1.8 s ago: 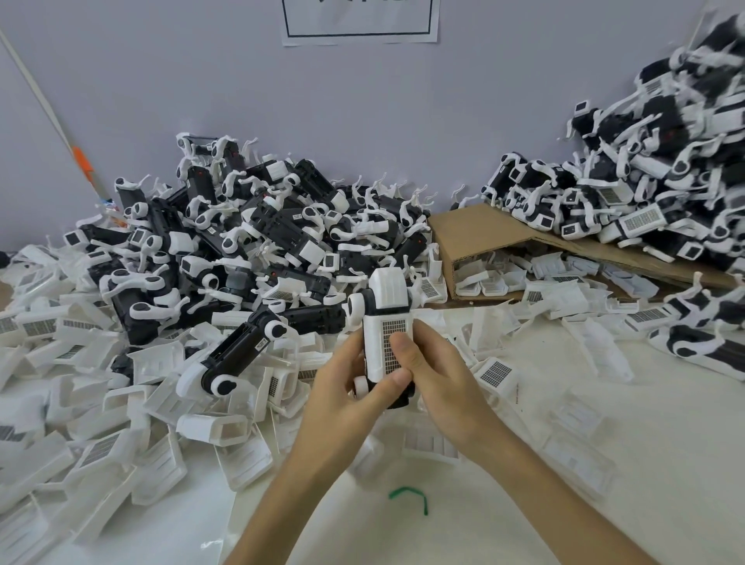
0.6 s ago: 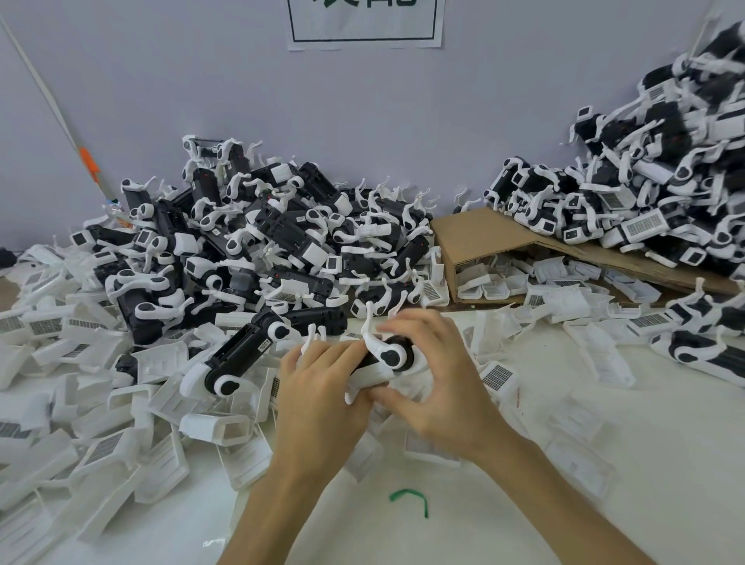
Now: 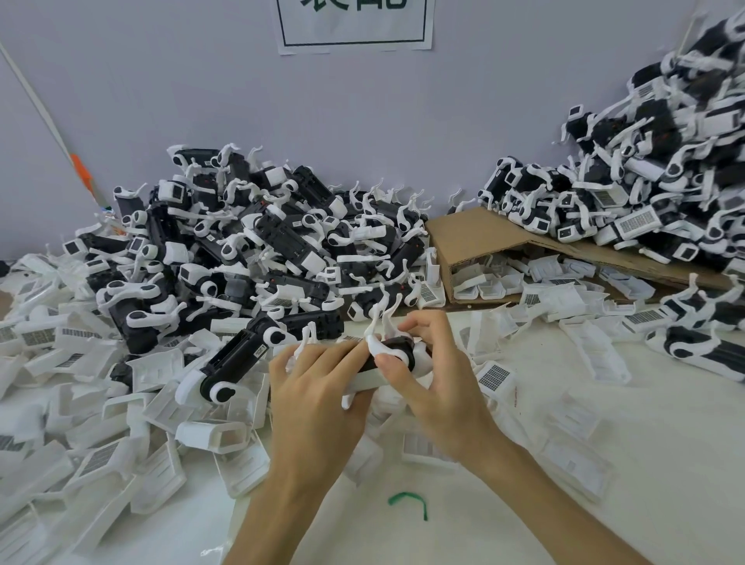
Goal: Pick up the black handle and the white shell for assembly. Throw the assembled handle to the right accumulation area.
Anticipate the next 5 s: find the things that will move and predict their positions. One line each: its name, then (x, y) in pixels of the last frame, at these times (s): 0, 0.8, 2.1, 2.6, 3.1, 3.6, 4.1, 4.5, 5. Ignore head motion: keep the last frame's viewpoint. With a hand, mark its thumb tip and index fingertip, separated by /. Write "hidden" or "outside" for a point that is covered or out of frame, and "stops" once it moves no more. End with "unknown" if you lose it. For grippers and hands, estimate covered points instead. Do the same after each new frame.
black handle with white shell fitted: (372, 361) (371, 355) hidden outside outside hidden hidden hidden hidden
black handle with white legs: (236, 356) (236, 356) (236, 356) (236, 356) (236, 356) (236, 356) (251, 325) (283, 362) (304, 340)
white shell with grid panel: hidden hidden hidden hidden hidden (379, 370) (398, 342) (429, 324) (433, 318)
left hand: (369, 374)/(373, 345) (348, 358)/(364, 328) unknown
right hand: (377, 359)/(395, 329) (368, 374)/(383, 332) unknown

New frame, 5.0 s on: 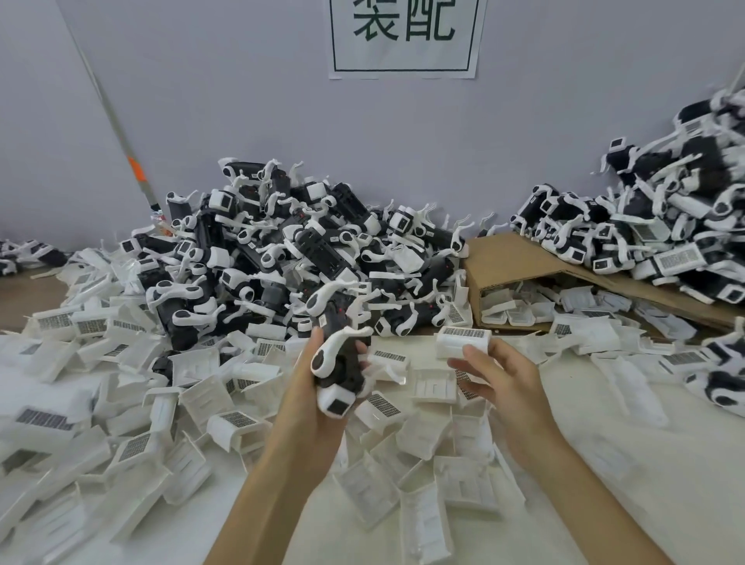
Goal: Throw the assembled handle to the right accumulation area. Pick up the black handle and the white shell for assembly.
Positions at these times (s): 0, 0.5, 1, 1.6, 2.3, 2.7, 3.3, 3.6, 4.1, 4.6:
black handle with white legs: (338, 352) (366, 366) (377, 370) (399, 374) (389, 364) (388, 363) (405, 374) (420, 389) (389, 367) (399, 362)
white shell with grid panel: (463, 341) (464, 351) (448, 347) (418, 364) (396, 376) (400, 379) hidden hidden hidden (412, 357)
left hand: (321, 330)/(358, 331) (371, 355)/(391, 355) (363, 345)/(407, 358) (406, 369)/(415, 357) (401, 384)/(403, 350) (406, 394)/(407, 363) (379, 348)/(415, 354) (412, 388)/(427, 354) (399, 371)/(413, 353) (419, 377)/(418, 363)
right hand: (464, 349)/(457, 350) (461, 344)/(468, 335) (431, 363)/(459, 355) (406, 380)/(426, 372) (395, 389)/(405, 348) (398, 390)/(407, 357) (435, 369)/(416, 331) (461, 369)/(432, 367) (394, 391)/(398, 366) (393, 383)/(410, 349)

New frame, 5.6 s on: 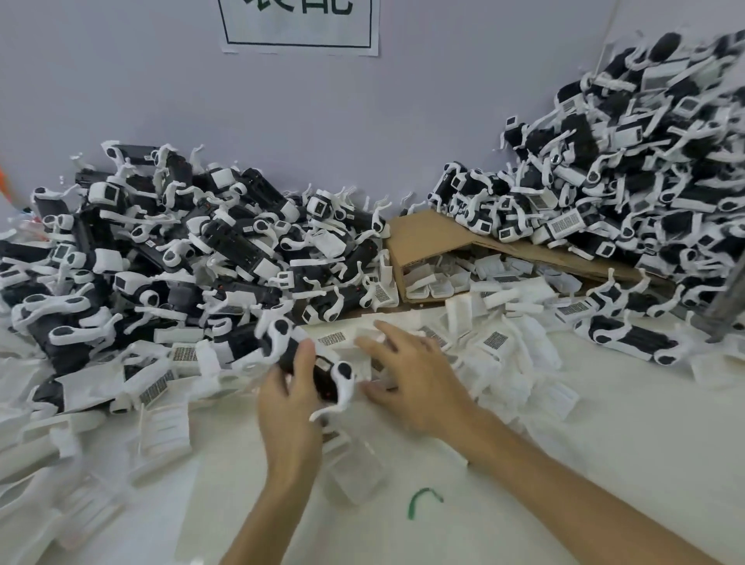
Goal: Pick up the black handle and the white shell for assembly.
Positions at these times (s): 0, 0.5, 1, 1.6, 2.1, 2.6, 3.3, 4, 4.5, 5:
black handle with white legs: (307, 365) (365, 345) (199, 360) (196, 355) (336, 360) (352, 364) (397, 352) outside outside hidden
white shell with grid panel: hidden hidden hidden hidden (348, 352) (357, 370) (395, 343) outside outside hidden
left hand: (308, 334)/(321, 357) (357, 319)/(373, 340) (186, 338)/(210, 352) (188, 332)/(215, 356) (338, 366)/(353, 365) (353, 363)/(375, 365) (346, 386)/(343, 362) unknown
right hand: (357, 381)/(357, 335) (446, 298)/(445, 263) (317, 376)/(316, 351) (384, 382)/(360, 367) (379, 373)/(356, 370) (356, 417)/(368, 364) (393, 355)/(402, 345) unknown

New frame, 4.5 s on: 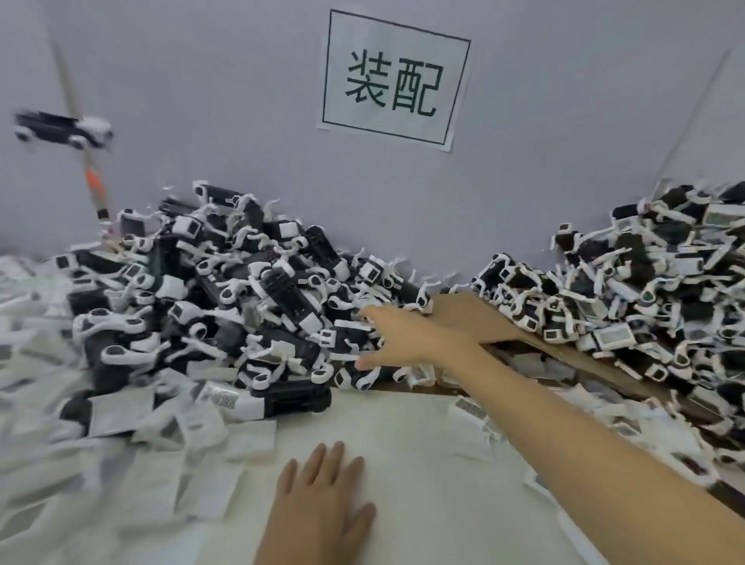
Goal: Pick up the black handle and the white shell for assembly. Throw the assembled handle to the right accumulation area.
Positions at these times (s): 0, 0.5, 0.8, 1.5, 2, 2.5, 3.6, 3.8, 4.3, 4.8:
black handle with white legs: hidden (352, 354) (393, 373) (379, 488) (349, 428) (371, 416) (358, 446) (357, 446) (383, 449) (391, 455)
white shell with grid panel: (472, 444) (472, 444) (472, 444) (472, 444) (472, 444) (472, 444) (447, 440) (432, 446) (429, 438) (399, 452)
left hand: (371, 481)/(361, 425) outside/(360, 518) (369, 486)/(363, 438) (376, 443)/(413, 478) (343, 429)/(359, 420) (356, 433)/(360, 408) (357, 437)/(360, 433) (359, 433)/(365, 434) (386, 458)/(390, 443) (393, 454)/(402, 437)
right hand: (354, 363)/(357, 311) (335, 372)/(344, 332) (423, 365)/(418, 356) (424, 408)/(385, 441) (343, 493)/(356, 429) (375, 462)/(376, 408) (442, 437)/(441, 445) (438, 421)/(424, 409) (438, 414)/(412, 406) (412, 425)/(383, 422)

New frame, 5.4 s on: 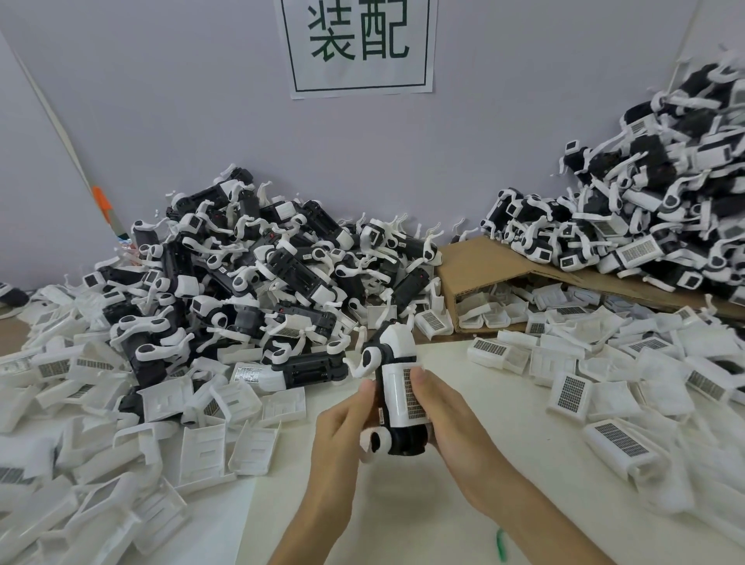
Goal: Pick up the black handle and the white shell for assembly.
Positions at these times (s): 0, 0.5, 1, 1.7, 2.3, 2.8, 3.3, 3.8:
black handle with white legs: (398, 391) (393, 392) (390, 388) (371, 393) (403, 426) (397, 426) (489, 289) outside
white shell with grid panel: (404, 394) (395, 399) (390, 391) (372, 397) (399, 433) (391, 433) (490, 287) hidden
left hand: (381, 375)/(411, 394) (415, 414)/(406, 379) (404, 398)/(411, 377) (369, 371)/(397, 377) (417, 404)/(418, 411) (416, 422)/(413, 430) (302, 373)/(341, 395) (407, 420)/(419, 405)
right hand: (414, 366)/(383, 378) (396, 382)/(385, 378) (413, 362)/(389, 369) (383, 405)/(369, 375) (407, 388)/(393, 375) (420, 394)/(398, 364) (526, 295)/(515, 289) (499, 202)/(492, 183)

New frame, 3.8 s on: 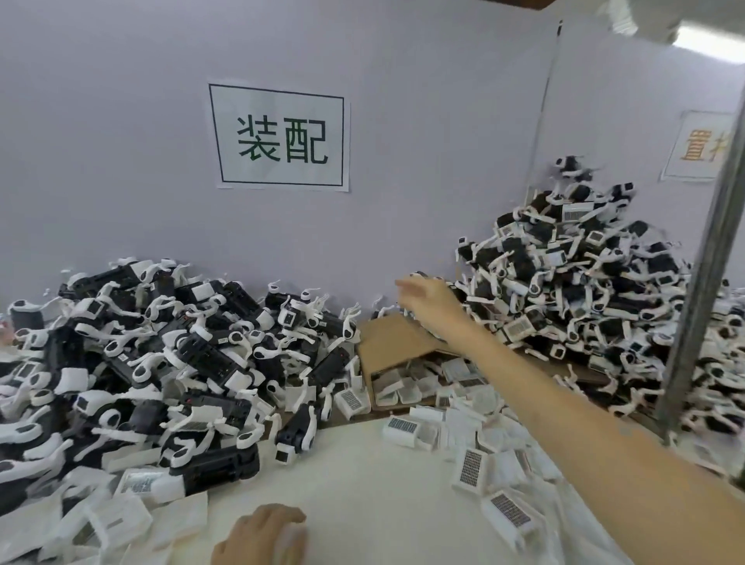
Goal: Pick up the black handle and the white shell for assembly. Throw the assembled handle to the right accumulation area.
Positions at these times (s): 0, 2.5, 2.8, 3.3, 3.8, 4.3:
black handle with white legs: (212, 471) hidden (233, 488) (238, 485) (228, 480) (219, 483)

